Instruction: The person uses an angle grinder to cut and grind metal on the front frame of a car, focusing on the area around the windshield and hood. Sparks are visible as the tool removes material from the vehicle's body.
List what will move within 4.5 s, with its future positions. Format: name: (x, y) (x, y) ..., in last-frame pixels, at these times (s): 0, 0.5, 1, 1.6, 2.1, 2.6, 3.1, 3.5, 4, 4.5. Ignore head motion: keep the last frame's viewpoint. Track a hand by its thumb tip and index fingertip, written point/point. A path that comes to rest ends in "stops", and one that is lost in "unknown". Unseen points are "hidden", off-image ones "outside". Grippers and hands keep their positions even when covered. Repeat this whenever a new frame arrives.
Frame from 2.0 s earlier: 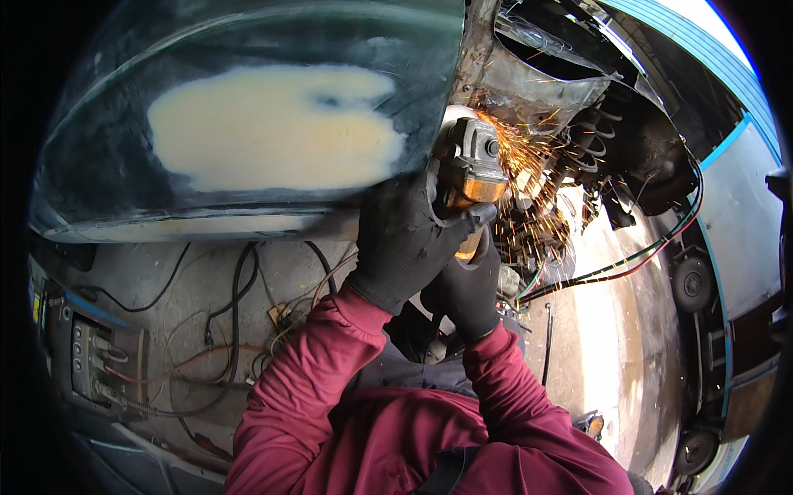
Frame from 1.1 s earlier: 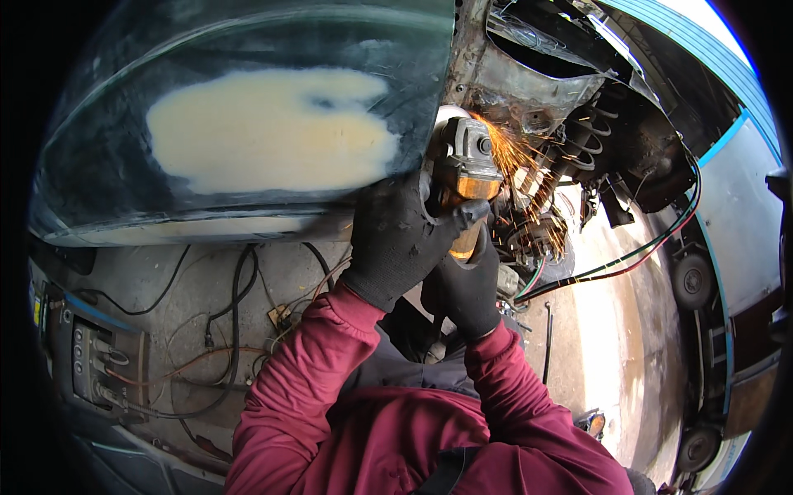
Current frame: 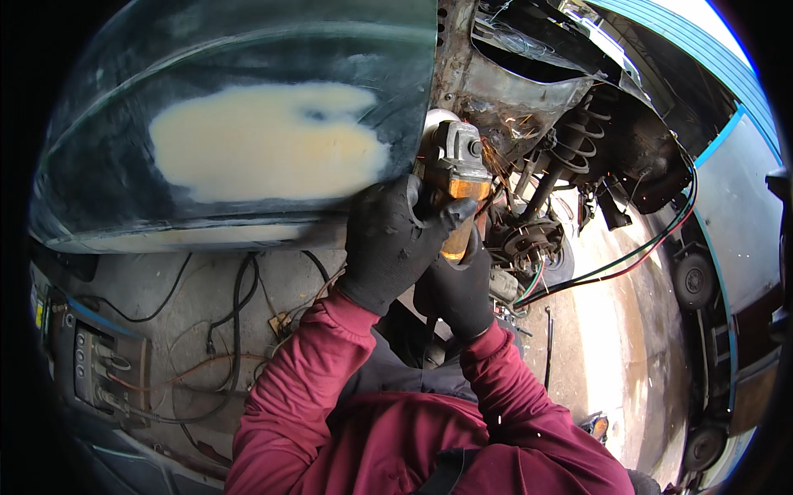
right hand: (418, 247)/(433, 221) (414, 251)/(432, 224) (413, 237)/(439, 202) (414, 236)/(435, 209) (416, 233)/(435, 210) (414, 237)/(434, 208) (413, 236)/(436, 207) (414, 239)/(432, 211) (411, 243)/(431, 208) (422, 237)/(436, 211)

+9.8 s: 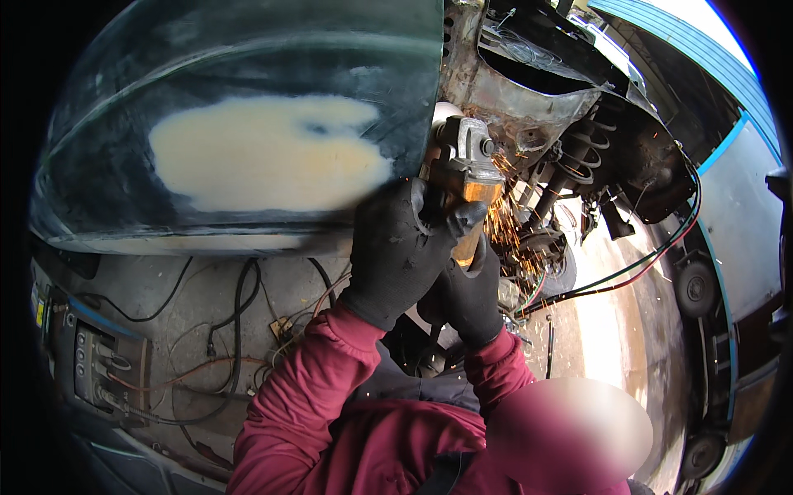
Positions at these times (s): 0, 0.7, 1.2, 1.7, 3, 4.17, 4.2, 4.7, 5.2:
orange angle grinder: (476, 191) (473, 196) (474, 197) (537, 256) (551, 239) (491, 203) (493, 201) (487, 198) (484, 197)
left hand: (482, 213)/(444, 201) (468, 218)/(437, 204) (457, 206)/(436, 212) (434, 60)/(416, 36) (491, 68)/(464, 37) (524, 204)/(502, 241) (527, 201)/(506, 237) (525, 207)/(510, 237) (521, 204)/(503, 238)
right hand: (426, 250)/(440, 223) (432, 255)/(440, 223) (428, 255)/(436, 225) (508, 290)/(515, 263) (560, 280)/(543, 282) (492, 241)/(481, 221) (494, 242)/(483, 219) (494, 240)/(480, 222) (494, 236)/(482, 219)

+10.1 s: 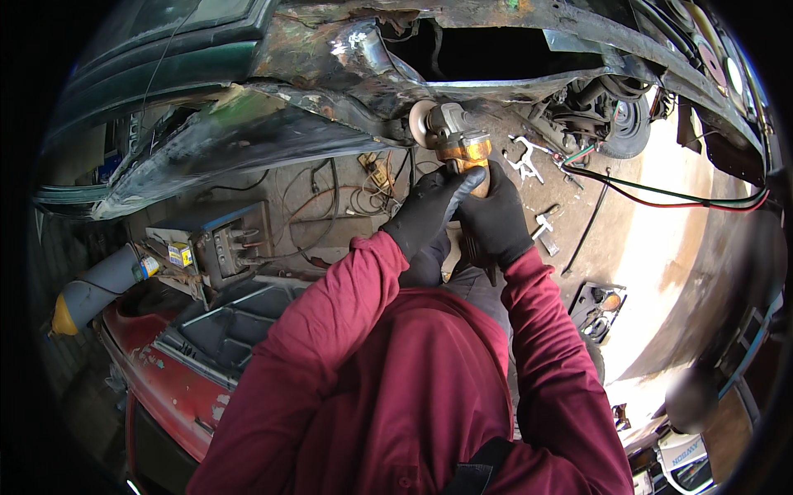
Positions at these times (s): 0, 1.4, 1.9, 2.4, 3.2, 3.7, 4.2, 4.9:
left hand: (474, 171)/(480, 175) (483, 174)/(486, 173) (481, 171)/(489, 169) (482, 170)/(490, 166) (482, 177)/(486, 183) (473, 165)/(474, 175) (472, 170)/(473, 177) (457, 193)/(463, 172)
right hand: (450, 190)/(464, 168) (453, 194)/(468, 161) (453, 197)/(472, 161) (456, 196)/(478, 158) (452, 196)/(474, 158) (449, 189)/(459, 164) (450, 194)/(456, 166) (446, 194)/(450, 172)

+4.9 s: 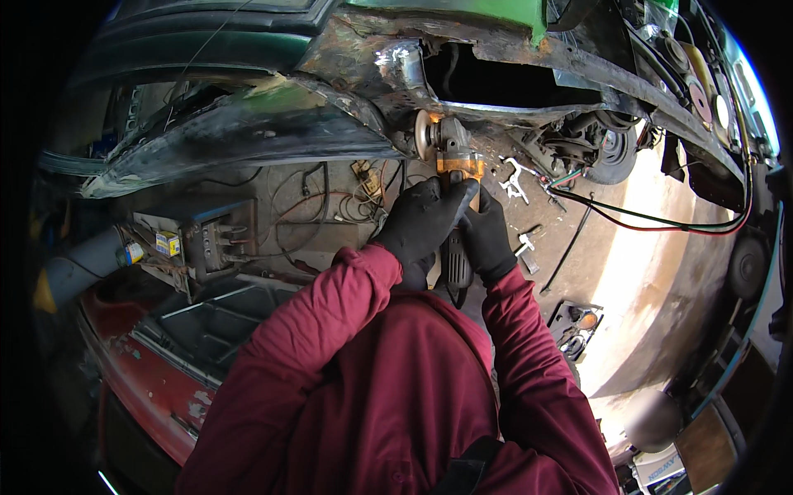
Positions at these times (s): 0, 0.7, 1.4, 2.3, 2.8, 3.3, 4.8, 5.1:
left hand: (454, 205)/(461, 187) (461, 199)/(462, 185) (454, 187)/(458, 183) (463, 222)/(458, 190) (448, 218)/(461, 189) (459, 199)/(447, 191) (470, 186)/(464, 193) (472, 188)/(462, 190)
right hand: (445, 205)/(450, 185) (443, 204)/(448, 186) (430, 213)/(459, 171) (449, 209)/(445, 195) (442, 204)/(444, 183) (443, 198)/(444, 180) (453, 194)/(457, 183) (453, 198)/(455, 183)

